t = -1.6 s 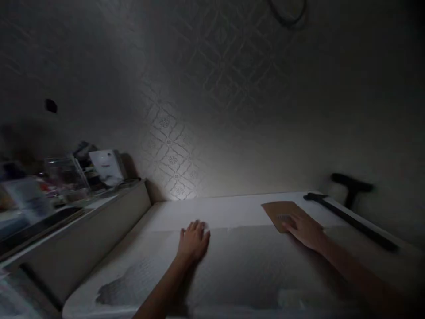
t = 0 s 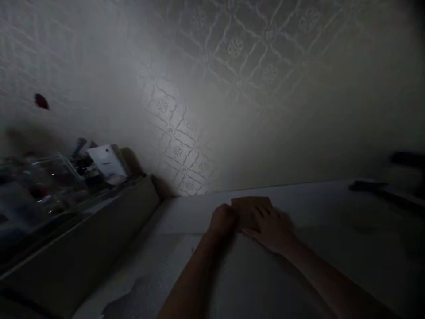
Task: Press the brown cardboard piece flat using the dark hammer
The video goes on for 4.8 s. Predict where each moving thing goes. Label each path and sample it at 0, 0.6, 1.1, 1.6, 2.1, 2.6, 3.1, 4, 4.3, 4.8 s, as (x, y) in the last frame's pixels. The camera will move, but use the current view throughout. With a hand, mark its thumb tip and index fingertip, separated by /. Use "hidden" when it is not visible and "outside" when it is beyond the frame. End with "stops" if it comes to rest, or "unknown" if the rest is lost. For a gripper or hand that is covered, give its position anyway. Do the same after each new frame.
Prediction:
left hand: (234, 215)/(237, 213) (236, 214)/(237, 213) (205, 207)/(206, 207) (196, 210)/(196, 207) (238, 216)/(239, 212) (237, 216)/(238, 216) (234, 211)/(233, 212) (203, 209)/(203, 208) (234, 215)/(238, 210) (236, 216)/(240, 216)

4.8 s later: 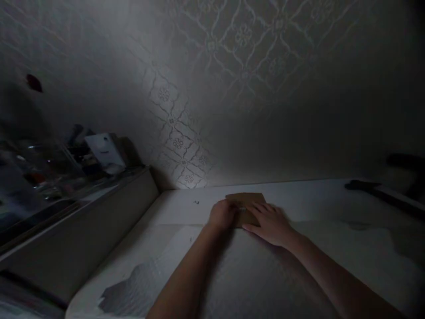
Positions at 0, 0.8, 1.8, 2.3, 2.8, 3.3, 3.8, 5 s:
left hand: (235, 210)/(238, 209) (199, 204)/(200, 205) (234, 204)/(234, 205) (200, 204)/(200, 204) (234, 207)/(236, 204) (238, 210)/(241, 210) (240, 209)/(239, 210) (207, 198)/(209, 194)

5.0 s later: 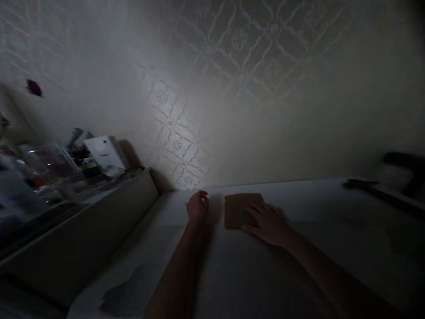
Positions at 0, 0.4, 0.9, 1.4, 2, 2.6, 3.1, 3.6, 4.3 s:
left hand: (206, 199)/(208, 195) (242, 212)/(245, 210) (241, 211)/(240, 211) (242, 210)/(239, 212) (202, 203)/(202, 203) (214, 201)/(216, 197) (243, 212)/(244, 209) (219, 202)/(219, 202) (197, 204)/(198, 201)

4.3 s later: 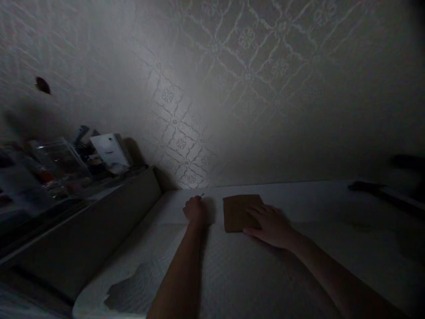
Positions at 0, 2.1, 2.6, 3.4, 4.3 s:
brown cardboard piece: (242, 212) (132, 245) (133, 242) (131, 244) (136, 243)
dark hammer: (390, 198) hidden (180, 219) stops
left hand: (200, 203)/(200, 200) (156, 239)/(158, 233) (161, 240)/(163, 231) (163, 238)/(164, 233) (255, 226)/(250, 218)

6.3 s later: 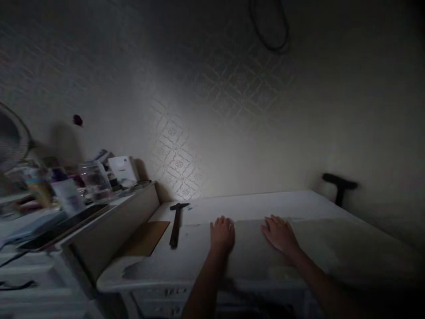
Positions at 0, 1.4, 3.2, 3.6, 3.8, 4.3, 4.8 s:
brown cardboard piece: (144, 238) (144, 238) hidden (238, 219) (243, 222) (238, 216) (238, 217)
right hand: (264, 227)/(266, 220) (264, 226)/(266, 221) (264, 227)/(266, 222) (264, 227)/(265, 221) (253, 222)/(255, 218) (245, 215)/(246, 211) (245, 216)/(247, 211)

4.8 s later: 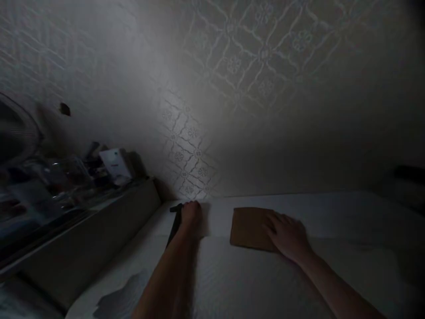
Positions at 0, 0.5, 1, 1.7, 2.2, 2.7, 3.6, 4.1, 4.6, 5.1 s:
dark hammer: (175, 226) (175, 226) (175, 226) (175, 226) (178, 225) (176, 218) (286, 210) (269, 211) (263, 221) (263, 223)
left hand: (198, 207)/(198, 209) (235, 208)/(237, 209) (244, 224)/(245, 224) (239, 219)/(240, 218) (178, 235)/(170, 231) (175, 230)/(174, 232) (266, 212)/(266, 218) (230, 216)/(233, 212) (238, 225)/(237, 216) (236, 227)/(237, 217)
right hand: (265, 225)/(267, 218) (266, 225)/(268, 217) (266, 225)/(268, 217) (265, 225)/(268, 216) (267, 221)/(268, 215) (270, 218)/(267, 215) (281, 206)/(277, 203) (274, 220)/(268, 212) (269, 228)/(264, 221) (267, 230)/(265, 225)

